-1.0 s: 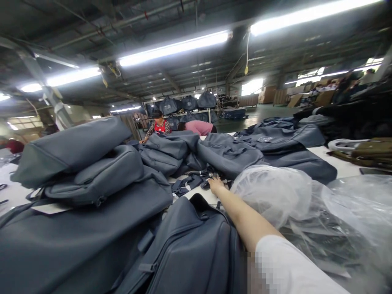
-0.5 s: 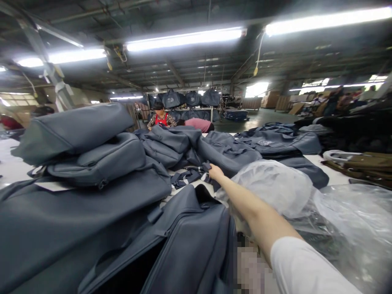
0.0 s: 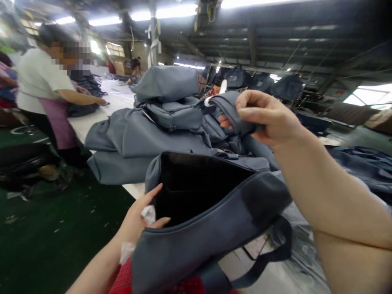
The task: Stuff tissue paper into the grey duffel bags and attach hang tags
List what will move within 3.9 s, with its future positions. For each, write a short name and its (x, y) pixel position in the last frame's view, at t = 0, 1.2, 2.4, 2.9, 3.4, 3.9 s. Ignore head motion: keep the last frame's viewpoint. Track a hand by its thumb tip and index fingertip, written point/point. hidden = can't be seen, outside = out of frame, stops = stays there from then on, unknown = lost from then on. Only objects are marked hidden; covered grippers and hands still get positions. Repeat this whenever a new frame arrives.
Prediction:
grey duffel bag: hidden (199, 216) (193, 216) (198, 219) (201, 227) (201, 236)
folded grey shoulder strap: (232, 110) (180, 201) hidden hidden hidden hidden
crumpled white tissue: hidden (116, 248) (121, 228) (130, 219) (120, 220) (153, 202)
right hand: (246, 109)/(245, 110) (194, 206)/(188, 204) (135, 206)/(144, 208) (141, 204)/(145, 207) (174, 205)/(181, 202) (214, 245)/(207, 242)

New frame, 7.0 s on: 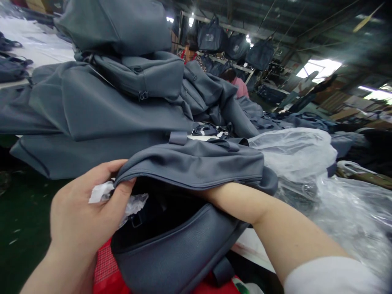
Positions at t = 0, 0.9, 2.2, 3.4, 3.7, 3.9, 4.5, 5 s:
grey duffel bag: (187, 212) (195, 204) (195, 209) (188, 161) (195, 145) (197, 145) (199, 146) (200, 149)
crumpled white tissue: (113, 198) (165, 217) (234, 166) (132, 205) (150, 179) (139, 186) (158, 196) (153, 208)
left hand: (131, 173)/(130, 163) (163, 203)/(174, 180) (236, 163)/(235, 159) (145, 180)/(133, 177) (151, 149)/(148, 160) (144, 162)/(135, 153) (156, 186)/(159, 180) (146, 201)/(154, 196)

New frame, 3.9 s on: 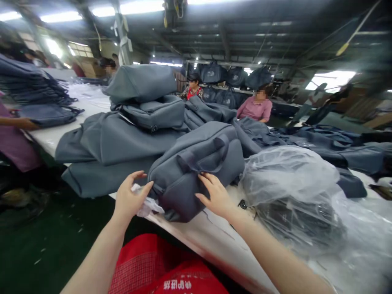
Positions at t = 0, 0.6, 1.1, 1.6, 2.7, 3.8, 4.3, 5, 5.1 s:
crumpled white tissue: (146, 204) (161, 214) (157, 227) (166, 246) (203, 227) (194, 194) (198, 201) (192, 205) (192, 204)
set of black and white hang tags: hidden hidden hidden hidden hidden (231, 210) (239, 229) (231, 214) (240, 215)
left hand: (150, 183)/(144, 176) (159, 205)/(163, 199) (151, 219)/(158, 216) (168, 239)/(170, 228) (210, 231)/(211, 225) (196, 194)/(197, 193) (204, 196)/(195, 206) (201, 202)/(200, 197) (201, 202)/(199, 199)
right hand: (198, 195)/(198, 177) (175, 207)/(168, 191) (172, 202)/(175, 199) (167, 258)/(164, 248) (215, 231)/(207, 241) (246, 225)/(242, 223) (248, 244)/(245, 230) (241, 229)/(237, 225) (250, 229)/(249, 227)

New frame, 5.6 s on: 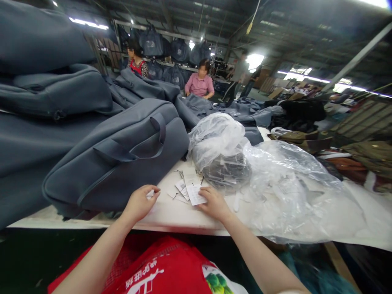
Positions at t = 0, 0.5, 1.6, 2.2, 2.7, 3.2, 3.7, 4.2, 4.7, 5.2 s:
crumpled white tissue: (151, 194) (178, 192) (138, 204) (163, 179) (171, 175) (153, 179) (172, 195) (170, 193) (175, 199) (165, 217)
set of black and white hang tags: (195, 194) (195, 190) (176, 203) (190, 183) (188, 175) (187, 186) (188, 192) (185, 186) (185, 188) (178, 209)
set of black and white hang tags: (183, 189) (184, 190) (183, 189) (179, 168) (181, 157) (182, 163) (182, 170) (182, 178) (181, 185) (181, 185)
left hand: (159, 193)/(159, 192) (182, 195)/(180, 195) (149, 192)/(153, 195) (170, 170)/(170, 174) (178, 167)/(175, 171) (166, 168)/(172, 156) (181, 194)/(174, 164) (173, 188)/(173, 168) (185, 198)/(185, 184) (173, 207)/(177, 201)
right hand: (199, 205)/(198, 194) (203, 198)/(200, 191) (197, 189)/(195, 192) (205, 179)/(210, 173) (189, 178)/(196, 163) (188, 183)/(188, 182) (190, 184)/(185, 186) (196, 180)/(192, 184) (188, 192)/(185, 176) (185, 199)/(180, 205)

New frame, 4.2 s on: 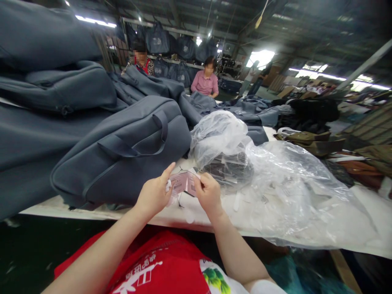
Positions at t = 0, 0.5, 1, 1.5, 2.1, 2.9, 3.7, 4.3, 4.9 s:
crumpled white tissue: (168, 189) (174, 195) (163, 211) (167, 224) (161, 219) (159, 194) (156, 187) (156, 193) (117, 227)
set of black and white hang tags: (184, 183) (184, 184) (176, 205) (182, 218) (176, 202) (172, 179) (168, 178) (162, 191) (172, 176)
left hand: (172, 184)/(173, 165) (183, 195)/(184, 181) (171, 202)/(176, 197) (177, 209)/(174, 202) (172, 208)/(173, 207) (163, 183)/(164, 183) (162, 181)/(160, 175) (155, 189)/(159, 176) (132, 201)/(139, 197)
right hand: (195, 177)/(191, 182) (186, 189)/(184, 173) (183, 196)/(179, 201) (176, 192)/(177, 195) (185, 187)/(185, 189) (182, 176)/(184, 176) (174, 181)/(175, 187) (163, 195)/(162, 201) (160, 164)/(163, 169)

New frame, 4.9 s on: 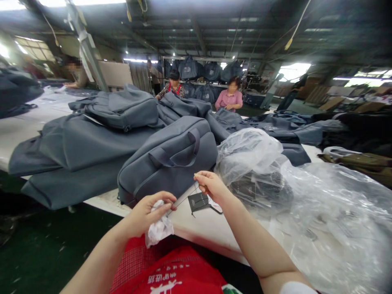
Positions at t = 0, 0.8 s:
crumpled white tissue: (159, 225) (106, 161)
left hand: (172, 204)/(175, 202) (126, 146)/(124, 151)
right hand: (194, 175)/(195, 180) (171, 145)/(169, 142)

